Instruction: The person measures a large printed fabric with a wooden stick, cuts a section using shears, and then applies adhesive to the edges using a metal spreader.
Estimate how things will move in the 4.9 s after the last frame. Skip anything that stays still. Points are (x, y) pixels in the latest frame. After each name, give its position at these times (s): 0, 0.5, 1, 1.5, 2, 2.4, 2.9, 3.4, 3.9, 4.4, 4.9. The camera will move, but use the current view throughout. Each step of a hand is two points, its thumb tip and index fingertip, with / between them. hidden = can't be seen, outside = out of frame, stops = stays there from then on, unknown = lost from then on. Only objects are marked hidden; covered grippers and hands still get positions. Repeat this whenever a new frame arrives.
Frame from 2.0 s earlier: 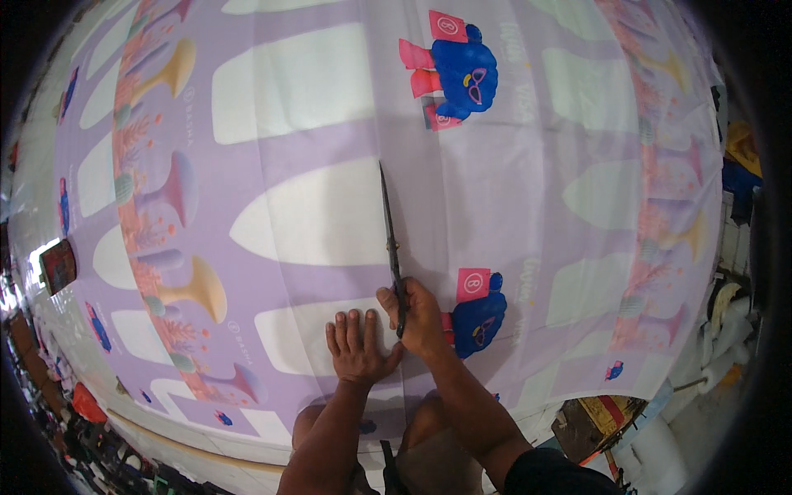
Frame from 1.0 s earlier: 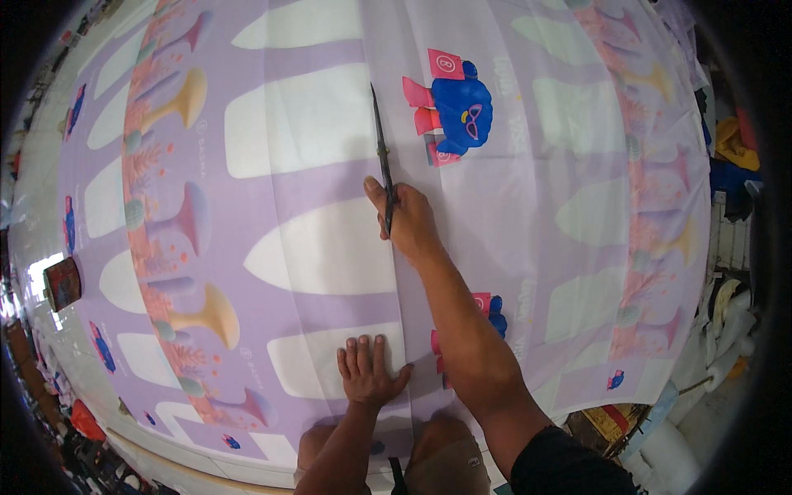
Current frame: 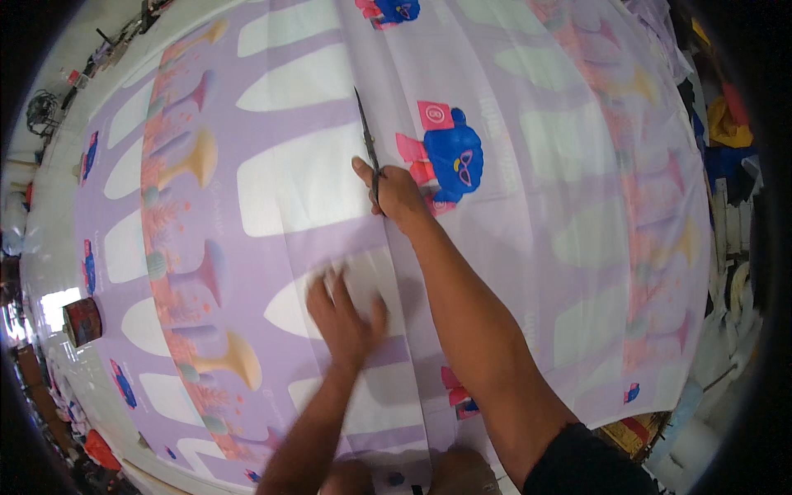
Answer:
large black shears: (370, 148) (369, 153) (364, 133) (364, 128) (350, 80) (348, 73) (343, 49) (336, 24) (334, 14) outside outside
left hand: (373, 302)/(343, 271) (344, 175)/(324, 154) (346, 182)/(323, 162) (348, 183)/(324, 163) (346, 185)/(324, 163) (346, 188)/(323, 165) (347, 189)/(324, 167) (349, 192)/(326, 170) (352, 195)/(327, 174) (356, 201)/(331, 181) (357, 202)/(333, 179)
right hand: (353, 161)/(373, 194) (355, 177)/(375, 207) (352, 158)/(370, 188) (354, 152)/(369, 180) (340, 98)/(357, 125) (336, 89)/(356, 113) (331, 59)/(349, 90) (322, 32)/(338, 52) (318, 21)/(335, 39) outside/(329, 14) outside/(334, 8)

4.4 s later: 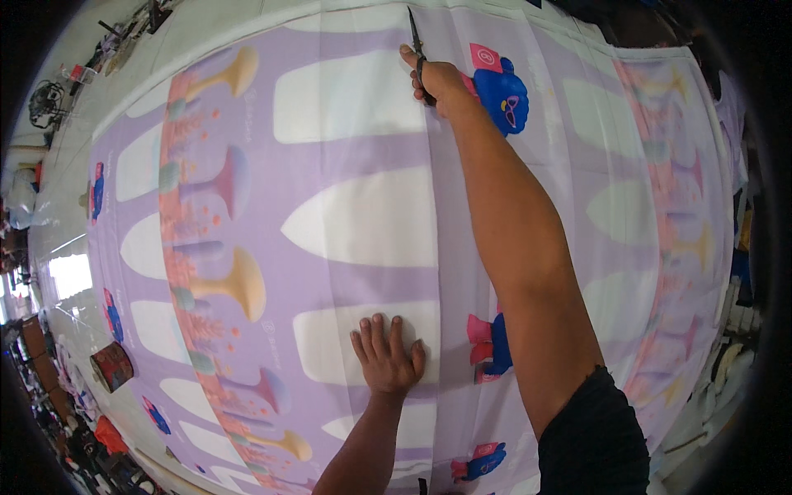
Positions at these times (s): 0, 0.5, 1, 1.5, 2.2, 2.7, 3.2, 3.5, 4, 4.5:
large black shears: (418, 48) (423, 18) (543, 126) (540, 421) (537, 401) (523, 486) outside (491, 494) hidden hidden
left hand: (414, 344)/(393, 320) (416, 346)/(397, 323) (414, 343)/(394, 319) (409, 332)/(388, 309) (329, 451)/(315, 439) outside outside outside outside outside/(298, 492)
right hand: (396, 50)/(412, 78) (401, 28)/(415, 58) (517, 143)/(510, 148) (519, 426)/(539, 423) (515, 416)/(538, 414) (505, 494)/(517, 491) outside outside outside outside

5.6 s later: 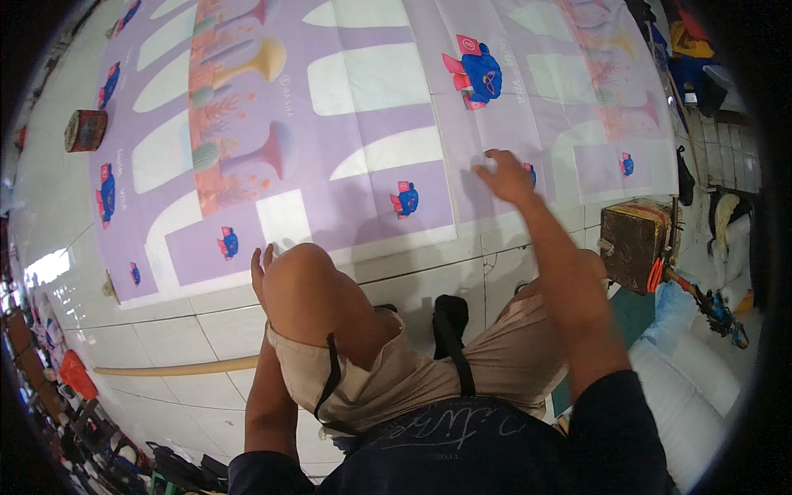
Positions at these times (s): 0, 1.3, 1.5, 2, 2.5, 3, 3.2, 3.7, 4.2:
lilac printed fabric sheet: (544, 80) (593, 40) (640, 51) hidden hidden outside hidden hidden hidden
left hand: (278, 265)/(261, 252) (445, 440)/(429, 425) (492, 404)/(468, 397) unknown
right hand: (476, 170)/(487, 154) (689, 109)/(684, 119) unknown

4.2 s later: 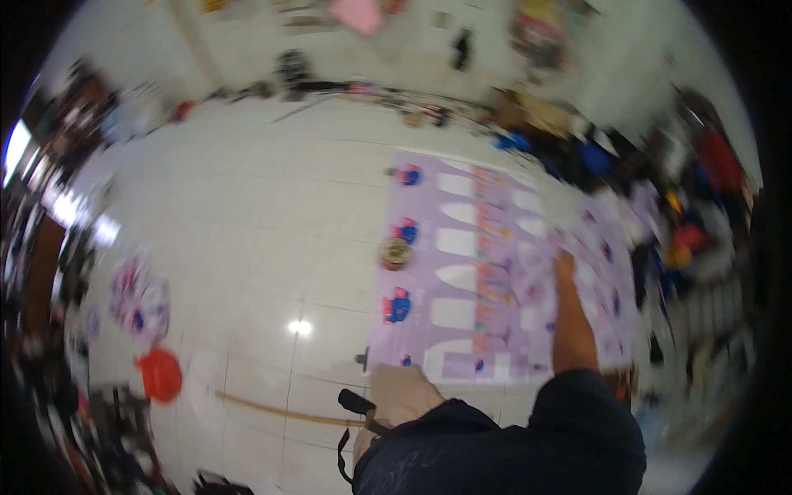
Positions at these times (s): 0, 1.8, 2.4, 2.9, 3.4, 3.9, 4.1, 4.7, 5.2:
lilac printed fabric sheet: (582, 272) (493, 280) (471, 286) (480, 268) (472, 246) (474, 235) stops
left hand: (303, 460)/(307, 462) (399, 231)/(397, 233) (409, 248)/(425, 250) (392, 241)/(404, 241) (422, 193)/(423, 188) (423, 190)/(430, 202) (428, 176)/(432, 178) (400, 170)/(401, 165) (404, 165)/(404, 166)
right hand: (546, 262)/(551, 253) (425, 322)/(431, 324) (407, 364)/(410, 369) (384, 372)/(387, 377) (397, 349)/(401, 353) (388, 369)/(388, 375) (388, 370)/(387, 376) (388, 368)/(389, 373) (389, 364)/(389, 367)

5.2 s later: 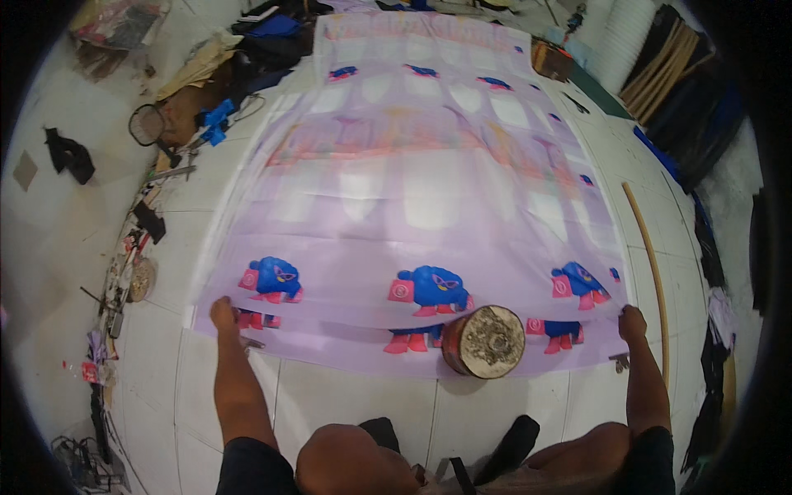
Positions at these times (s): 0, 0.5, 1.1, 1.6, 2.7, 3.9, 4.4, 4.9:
lilac printed fabric sheet: (421, 148) (433, 169) (473, 152) (482, 169) (471, 187) (531, 189) (525, 194) (531, 197)
rusty tin can weight: (485, 342) (485, 342) (485, 342) (485, 342) (489, 361) (497, 422) stops
left hand: (230, 298)/(232, 298) (224, 325)/(225, 327) (280, 314)/(286, 322) (308, 336)/(308, 338) (323, 321)/(333, 326) (311, 328)/(312, 314) (308, 295)/(310, 292) (312, 330)/(317, 330)
right hand: (624, 316)/(626, 315) (629, 319)/(633, 318) (617, 325)/(622, 324) (616, 359)/(617, 358) (490, 380)/(494, 362) (626, 330)/(631, 342) (643, 305)/(648, 304) (638, 349)/(647, 346)

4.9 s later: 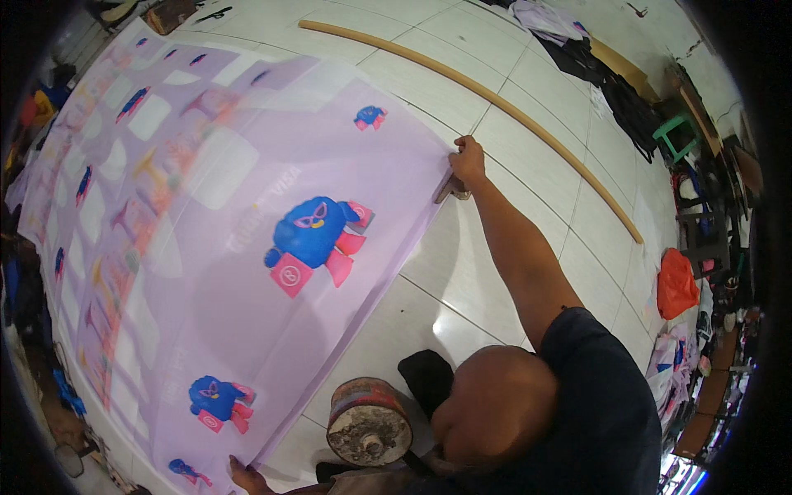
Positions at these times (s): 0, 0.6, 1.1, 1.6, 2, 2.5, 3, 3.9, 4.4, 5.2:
lilac printed fabric sheet: (173, 198) (142, 230) (149, 229) (162, 194) (207, 164) stops
wide metal clip: (450, 188) (450, 188) (450, 188) (450, 188) (450, 188) (451, 173) (453, 173) (454, 185) (440, 190) (443, 167)
left hand: (229, 457)/(231, 449) (225, 462)/(225, 464) (226, 452)/(222, 452) (188, 459)/(177, 463) (265, 291)/(255, 262) (396, 254)/(381, 220) (388, 248)/(381, 224) (387, 246)/(381, 225) unknown
right hand: (450, 154)/(457, 140) (426, 198)/(423, 183) (381, 213)/(389, 183) (421, 171)/(425, 157) (454, 152)/(457, 143) (444, 179)/(454, 190) (446, 172)/(447, 191) (457, 192)/(457, 204) (440, 198)/(443, 209) (446, 171)/(445, 188)

